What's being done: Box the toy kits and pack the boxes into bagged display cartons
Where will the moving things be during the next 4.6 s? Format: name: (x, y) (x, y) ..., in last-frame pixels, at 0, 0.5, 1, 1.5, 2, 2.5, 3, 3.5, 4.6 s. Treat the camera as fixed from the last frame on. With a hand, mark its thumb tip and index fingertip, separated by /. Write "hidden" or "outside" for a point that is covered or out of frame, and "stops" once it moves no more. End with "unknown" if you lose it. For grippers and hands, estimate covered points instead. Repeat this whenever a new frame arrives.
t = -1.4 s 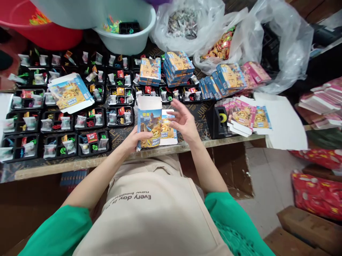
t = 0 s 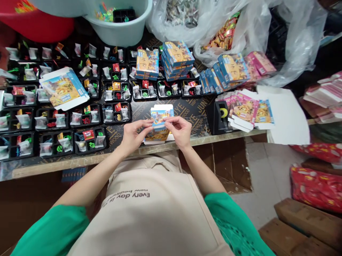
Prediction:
blue printed toy box: (158, 129) (160, 131) (163, 132) (165, 133) (166, 132) (162, 133) (148, 133) (149, 132) (133, 128)
black toy kit tray: (116, 113) (116, 113) (116, 113) (116, 113) (116, 113) (116, 113) (116, 113) (116, 113) (164, 104)
left hand: (153, 128)/(151, 127) (162, 129)/(164, 120) (153, 134)/(171, 129) (160, 134)/(171, 126) (158, 131)/(166, 124) (163, 132)/(167, 129) (147, 124)/(148, 130) (164, 139)/(164, 130) (141, 135)/(144, 111)
right hand: (164, 122)/(166, 123) (193, 129)/(197, 119) (225, 129)/(226, 130) (226, 137)/(225, 139) (181, 140)/(174, 135) (166, 135)/(161, 138) (171, 135)/(169, 137) (136, 118)/(133, 102) (166, 116)/(164, 88)

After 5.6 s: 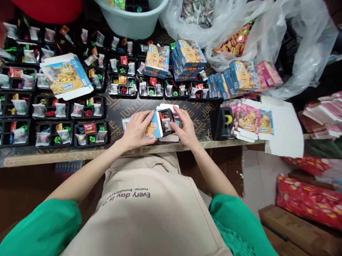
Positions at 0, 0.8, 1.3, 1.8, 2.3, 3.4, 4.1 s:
blue printed toy box: (143, 126) (171, 134) (151, 126) (151, 133) (152, 134) (160, 125) (159, 124)
black toy kit tray: (166, 122) (179, 133) (152, 121) hidden hidden hidden hidden
left hand: (156, 137)/(156, 112) (174, 136)/(183, 132) (143, 122)/(148, 112) (147, 130)/(145, 129) (146, 130)/(145, 130) (149, 123)/(168, 117) (151, 123)/(167, 119)
right hand: (165, 125)/(168, 107) (188, 126)/(182, 125) (166, 114)/(162, 108) (160, 126)/(159, 123) (161, 126)/(161, 125) (230, 137)/(231, 136) (228, 142)/(229, 143)

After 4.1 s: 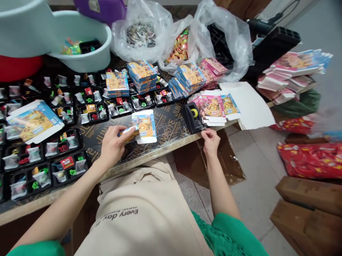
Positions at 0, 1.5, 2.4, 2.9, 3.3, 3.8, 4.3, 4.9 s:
blue printed toy box: (128, 135) (108, 69) (116, 78) stops
blue printed toy box: (144, 127) (144, 126) (129, 133) (134, 136) (132, 137) (130, 139) (132, 141) (139, 139)
left hand: (121, 137)/(135, 128) (108, 83)/(118, 76) (132, 146)/(137, 126) (124, 134)/(127, 132) (120, 136)/(123, 128) (122, 134)/(121, 131) (125, 144)/(119, 145) (133, 139)/(140, 133)
right hand: (202, 131)/(203, 132) (138, 124)/(143, 114) (138, 126)/(143, 108) (133, 137)/(138, 134) (139, 131)/(139, 129) (135, 130)/(136, 127) (144, 141)/(142, 131) (200, 125)/(201, 125)

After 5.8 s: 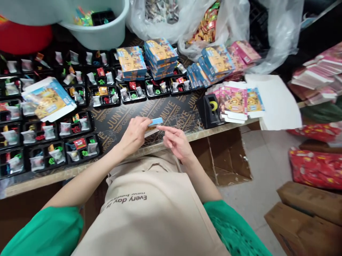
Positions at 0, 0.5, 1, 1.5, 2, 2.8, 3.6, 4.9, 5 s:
blue printed toy box: (153, 126) (153, 125) (139, 127) (136, 128) (131, 128) (137, 133) (138, 130) (147, 133) (148, 133)
black toy kit tray: (180, 85) (180, 85) (182, 85) (183, 88) (182, 105) (158, 130) hidden hidden hidden
left hand: (146, 128)/(154, 121) (151, 124)/(155, 123) (121, 129)/(132, 132) (149, 132)/(150, 112) (140, 135)/(144, 114) (147, 141)/(146, 115) (154, 135)/(144, 110) (138, 131)/(139, 131) (141, 132)/(141, 133)
right hand: (165, 132)/(157, 128) (157, 127)/(158, 136) (181, 95)/(175, 73) (183, 97)/(175, 76) (182, 114)/(174, 92) (157, 139)/(144, 117) (165, 113)/(144, 119) (159, 119)/(158, 124) (160, 117)/(157, 124)

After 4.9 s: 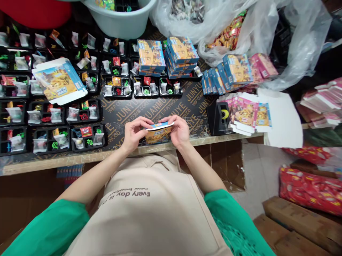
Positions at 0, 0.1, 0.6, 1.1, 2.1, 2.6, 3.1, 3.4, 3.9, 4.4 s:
blue printed toy box: (159, 132) (160, 132) (159, 133) (165, 133) (163, 125) (165, 122) (165, 120) (169, 117) (154, 53) (149, 44)
left hand: (150, 128)/(151, 129) (153, 131)/(152, 131) (155, 131)/(153, 131) (163, 135)/(168, 124) (160, 127)/(172, 124) (158, 126)/(165, 119) (164, 122)/(162, 122) (162, 136)/(161, 122) (146, 64)/(136, 54) (94, 63)/(76, 51)
right hand: (172, 120)/(170, 124) (174, 118)/(169, 125) (166, 125)/(169, 124) (188, 131)/(187, 125) (225, 138)/(224, 141) (177, 129)/(168, 128) (169, 124)/(160, 136) (172, 126)/(170, 127) (169, 112)/(165, 111) (166, 115)/(164, 114)

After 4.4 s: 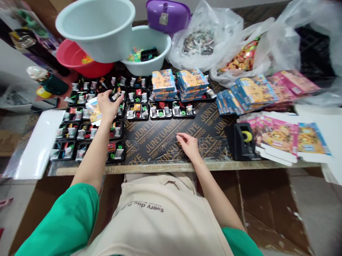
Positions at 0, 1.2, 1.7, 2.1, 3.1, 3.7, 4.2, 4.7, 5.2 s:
blue printed toy box: (99, 109) (161, 140) (173, 138) (188, 139) (165, 143) (165, 147) (168, 147) (171, 151) (173, 152)
flat blue printed toy box: hidden (155, 152) (151, 145) (93, 112) (103, 116) (103, 116) (103, 116) (103, 116) hidden
left hand: (122, 97)/(112, 91) (156, 148)/(151, 143) (151, 141)/(147, 138) (100, 108)/(84, 93) (160, 140)/(162, 139) (158, 141)/(160, 140) (164, 143)/(163, 141) (173, 148)/(174, 144) (167, 152)/(182, 151)
right hand: (177, 136)/(175, 134) (159, 138)/(168, 131) (177, 129)/(185, 129) (194, 131)/(202, 131) (167, 146)/(171, 143) (180, 138)/(178, 139) (178, 139)/(178, 139) (232, 151)/(235, 144) (253, 158)/(253, 159)

